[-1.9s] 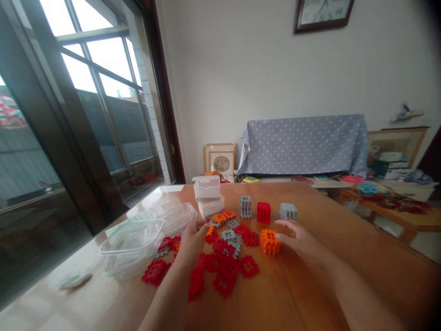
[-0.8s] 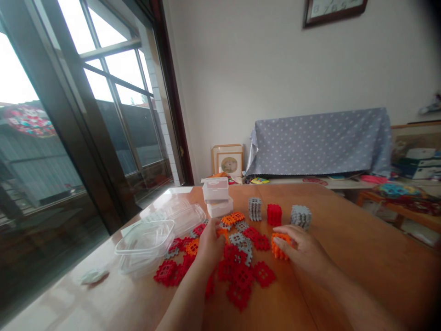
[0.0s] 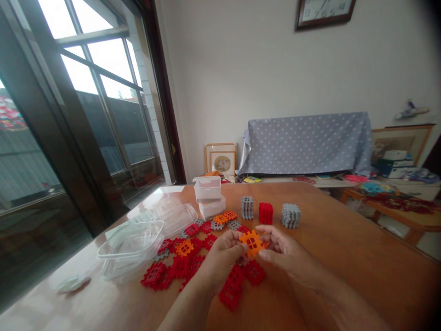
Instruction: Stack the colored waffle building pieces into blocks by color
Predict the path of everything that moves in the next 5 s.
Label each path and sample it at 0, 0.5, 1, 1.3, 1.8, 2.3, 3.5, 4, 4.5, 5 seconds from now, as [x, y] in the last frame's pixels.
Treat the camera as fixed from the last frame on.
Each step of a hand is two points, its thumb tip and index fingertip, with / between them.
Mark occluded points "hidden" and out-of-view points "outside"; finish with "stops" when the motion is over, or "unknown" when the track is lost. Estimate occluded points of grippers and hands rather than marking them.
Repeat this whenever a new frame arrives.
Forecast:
orange waffle piece: [252, 243] [265, 234] [274, 233] [273, 234] hidden hidden hidden hidden hidden hidden
orange waffle piece: [184, 248] [184, 248] [184, 248] [184, 248] hidden hidden [222, 233] [246, 246] [255, 249] [252, 242]
left hand: [249, 246]/[245, 242] [248, 243]/[245, 239] [239, 239]/[239, 241] [239, 239]/[238, 240] [203, 237]/[203, 234] [197, 251]/[201, 244] [218, 229]/[223, 225] [240, 241]/[241, 236] [259, 254]/[254, 255] [254, 251]/[249, 245]
right hand: [261, 252]/[256, 234] [271, 245]/[266, 225] [280, 242]/[276, 227] [279, 243]/[275, 229] [279, 229]/[276, 225] [270, 238]/[267, 231] [262, 245]/[257, 241] [255, 256]/[251, 240] [262, 249]/[252, 240] [257, 256]/[254, 233]

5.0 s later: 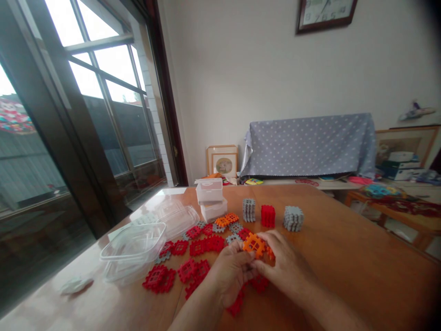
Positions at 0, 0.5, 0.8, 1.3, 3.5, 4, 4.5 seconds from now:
orange waffle piece: [254, 245] [269, 234] [279, 231] [278, 236] hidden hidden hidden
orange waffle piece: [232, 219] [232, 219] [232, 219] [232, 219] hidden [215, 231] [209, 238]
left hand: [256, 254]/[251, 248] [253, 245]/[252, 249] [244, 240]/[244, 245] [246, 242]/[245, 248] [199, 228]/[202, 228] unknown
right hand: [260, 259]/[256, 236] [273, 246]/[269, 226] [285, 240]/[279, 225] [285, 245]/[278, 230] unknown

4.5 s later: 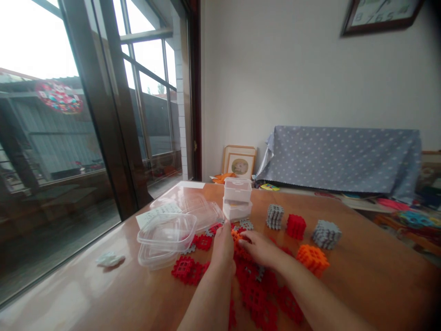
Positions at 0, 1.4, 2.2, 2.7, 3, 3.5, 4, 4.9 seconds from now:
orange waffle piece: hidden hidden [279, 249] [291, 272] [292, 259] [296, 262] [322, 242] [317, 248]
orange waffle piece: [238, 237] [255, 238] [255, 238] [255, 238] [255, 238] [255, 238] [255, 238] hidden
left hand: [230, 221]/[233, 224] [251, 262]/[252, 256] [280, 245]/[274, 249] [294, 257]/[290, 257] [292, 260]/[283, 254] [295, 262]/[288, 257] [275, 240]/[268, 242] [269, 237]/[262, 239]
right hand: [240, 239]/[239, 241] [291, 285]/[280, 286] [300, 269]/[292, 248] [306, 264]/[293, 253] [310, 266]/[298, 245] [306, 278]/[297, 249] [337, 252]/[326, 236] [329, 260]/[319, 241]

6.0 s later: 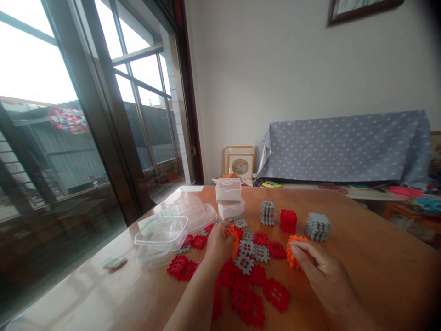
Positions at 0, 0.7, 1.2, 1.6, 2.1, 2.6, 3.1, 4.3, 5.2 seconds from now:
orange waffle piece: [233, 237] [270, 255] [270, 255] [273, 248] [277, 256] [308, 234] [304, 239] hidden hidden
orange waffle piece: hidden hidden hidden [261, 251] [261, 259] [262, 249] [262, 249] [278, 249] [308, 232]
left hand: [230, 238]/[232, 228] [265, 248]/[256, 243] [264, 244]/[255, 242] [266, 248]/[256, 242] [266, 252]/[259, 245] [259, 241]/[254, 242] [258, 241]/[254, 242] [271, 251]/[267, 251] [289, 270]/[288, 253]
right hand: [296, 252]/[291, 249] [277, 270]/[273, 244] [278, 262]/[273, 250] [280, 259]/[279, 250] [283, 272]/[277, 246] [312, 243]/[311, 230] [310, 249]/[308, 235] [285, 256]/[286, 238] [317, 240]/[314, 229]

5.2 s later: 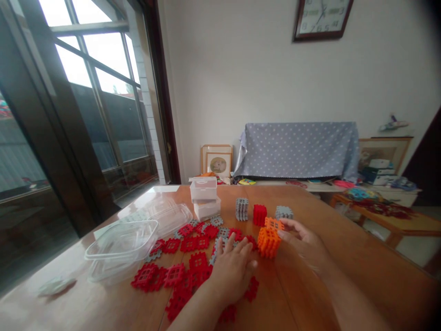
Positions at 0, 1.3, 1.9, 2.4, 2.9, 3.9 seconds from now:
stack of orange waffle pieces: [268, 243] [268, 243] [271, 242] [273, 242] [273, 243] [292, 236]
left hand: [257, 262]/[257, 246] [252, 218]/[264, 226] unknown
right hand: [281, 231]/[279, 221] [292, 223]/[272, 224] unknown

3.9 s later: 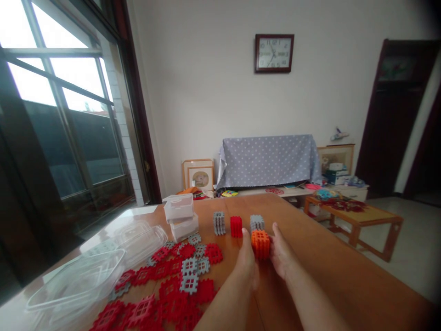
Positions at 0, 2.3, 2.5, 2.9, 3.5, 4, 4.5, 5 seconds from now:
right hand: [272, 225]/[259, 234] [288, 223]/[284, 220] [272, 233]/[268, 224] [227, 263]/[227, 270] outside/[202, 284] [219, 286]/[213, 272] [224, 279]/[220, 272] [226, 274]/[223, 269]

